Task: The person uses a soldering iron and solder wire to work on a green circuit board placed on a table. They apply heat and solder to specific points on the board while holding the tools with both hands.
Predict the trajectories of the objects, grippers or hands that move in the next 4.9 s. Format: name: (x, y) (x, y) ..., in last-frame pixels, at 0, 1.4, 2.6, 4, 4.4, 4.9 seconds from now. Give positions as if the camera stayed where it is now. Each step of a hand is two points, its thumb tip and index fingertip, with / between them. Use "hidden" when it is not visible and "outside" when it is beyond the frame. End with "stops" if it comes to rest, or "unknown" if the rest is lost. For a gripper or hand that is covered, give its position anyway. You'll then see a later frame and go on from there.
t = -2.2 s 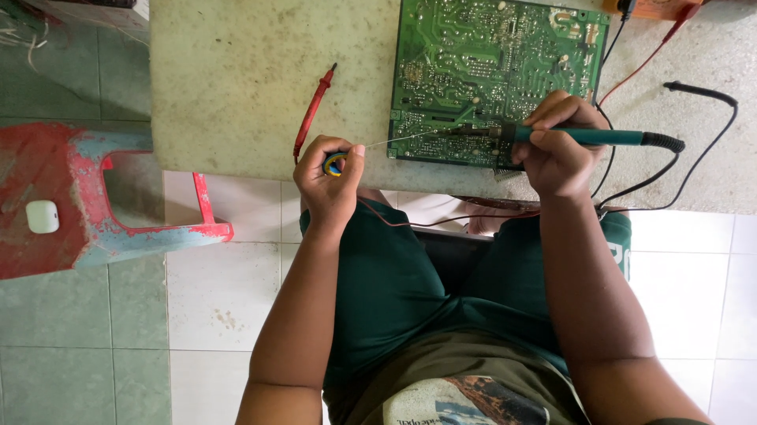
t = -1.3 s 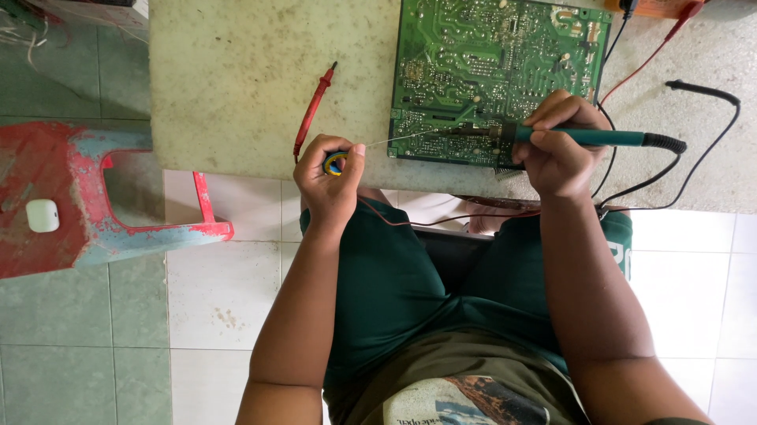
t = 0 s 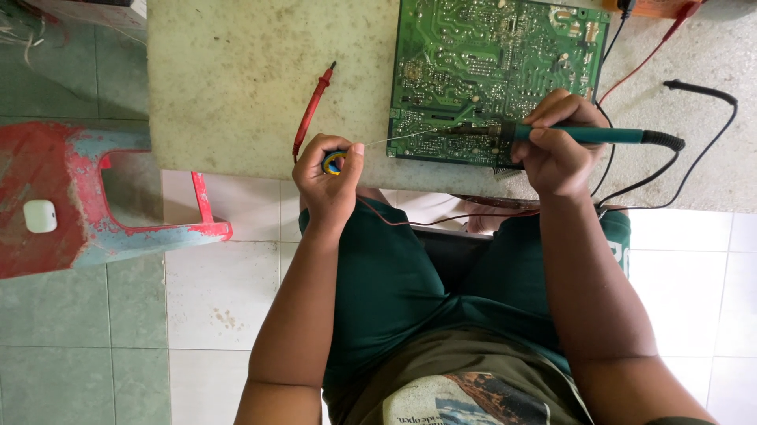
teal soldering iron: (549, 133) (549, 134) (549, 133) (551, 134) (557, 121) (544, 115)
left hand: (361, 143)/(353, 150) (361, 145)/(354, 152) (361, 143)/(353, 150) (344, 142)/(339, 150) (343, 140)/(334, 152) (348, 143)/(339, 155)
right hand: (532, 133)/(540, 131) (532, 135)/(543, 133) (532, 134)/(542, 132) (535, 133)/(544, 133) (545, 124)/(549, 107) (535, 115)/(539, 108)

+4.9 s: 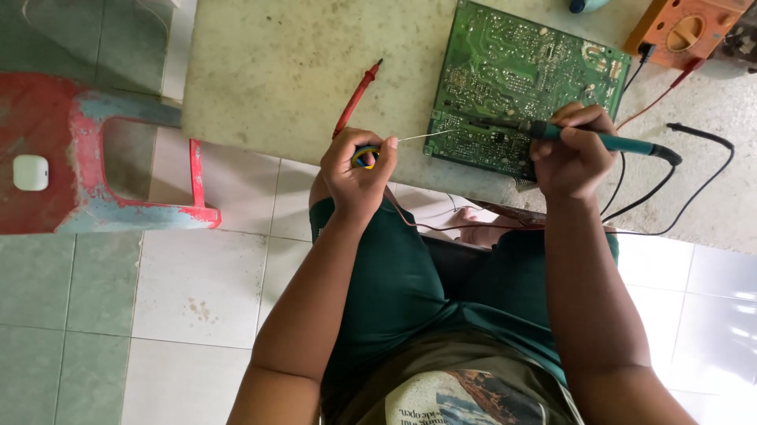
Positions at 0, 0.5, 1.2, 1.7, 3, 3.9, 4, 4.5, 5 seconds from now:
right hand: (565, 135)/(568, 130) (562, 138)/(566, 133) (560, 142)/(565, 138) (557, 142)/(562, 140) stops

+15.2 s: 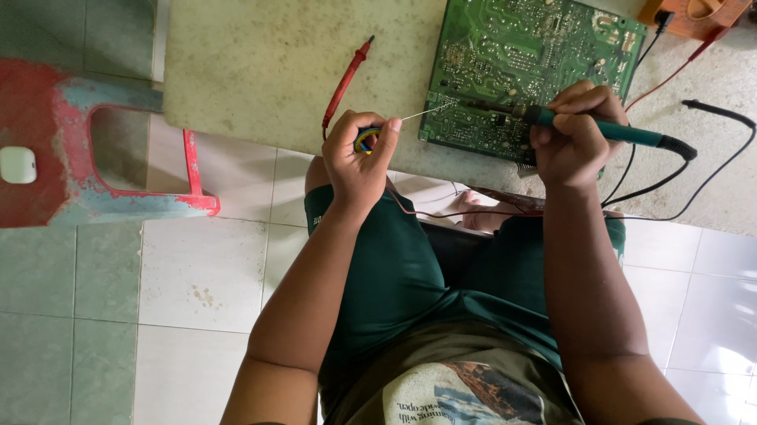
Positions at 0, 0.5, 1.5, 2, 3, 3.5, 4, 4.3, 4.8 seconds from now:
teal soldering iron: (570, 124) (570, 124) (579, 120) (533, 151) (570, 142) (561, 144) (552, 141) stops
left hand: (396, 122)/(388, 130) (395, 121)/(387, 130) (390, 123)/(384, 134) (384, 118)/(375, 129) (380, 125)/(372, 139) (386, 124)/(376, 131) stops
right hand: (561, 120)/(566, 122) (563, 121)/(565, 124) (570, 118)/(578, 119) (516, 134)/(526, 136) (564, 140)/(561, 142) (547, 146)/(559, 141) (534, 142)/(545, 138) stops

